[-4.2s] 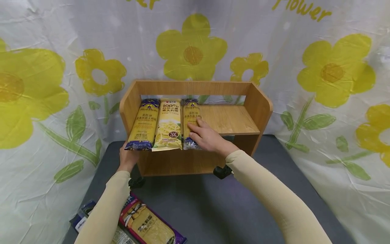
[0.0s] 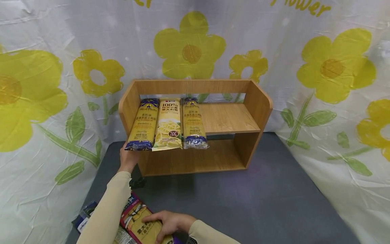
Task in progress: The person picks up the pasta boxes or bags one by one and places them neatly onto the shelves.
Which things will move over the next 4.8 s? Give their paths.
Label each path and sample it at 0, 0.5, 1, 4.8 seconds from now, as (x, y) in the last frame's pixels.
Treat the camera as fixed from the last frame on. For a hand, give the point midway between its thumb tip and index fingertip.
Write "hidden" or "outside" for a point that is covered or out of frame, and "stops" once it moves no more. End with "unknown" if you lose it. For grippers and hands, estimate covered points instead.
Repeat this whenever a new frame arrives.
purple and pink spaghetti bag: (144, 224) (159, 225) (202, 218) (215, 121)
right hand: (148, 231) (163, 230) (203, 223) (213, 118)

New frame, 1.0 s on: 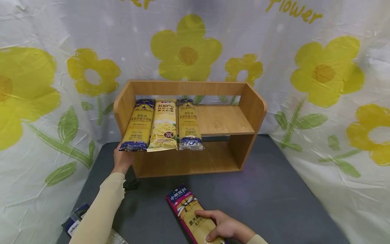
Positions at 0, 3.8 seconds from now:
purple and pink spaghetti bag: (196, 220) (211, 123)
right hand: (197, 225) (209, 119)

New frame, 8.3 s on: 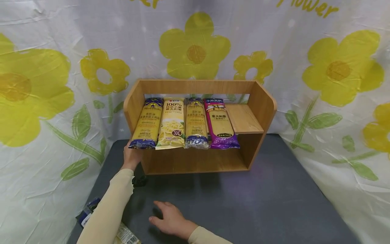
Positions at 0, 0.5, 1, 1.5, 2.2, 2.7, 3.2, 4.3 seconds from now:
navy spaghetti bag with white printed labels: (113, 229) (114, 230) (114, 232) (114, 233) (141, 234) (194, 226) (225, 223) (282, 203)

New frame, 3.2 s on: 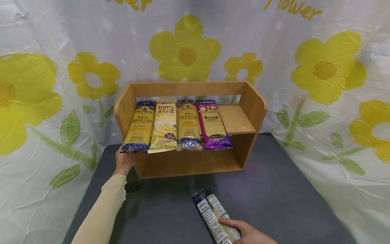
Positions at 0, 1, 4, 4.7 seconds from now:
navy spaghetti bag with white printed labels: (220, 224) (274, 201) (234, 121) (234, 121)
right hand: (220, 230) (273, 198) (232, 118) (233, 120)

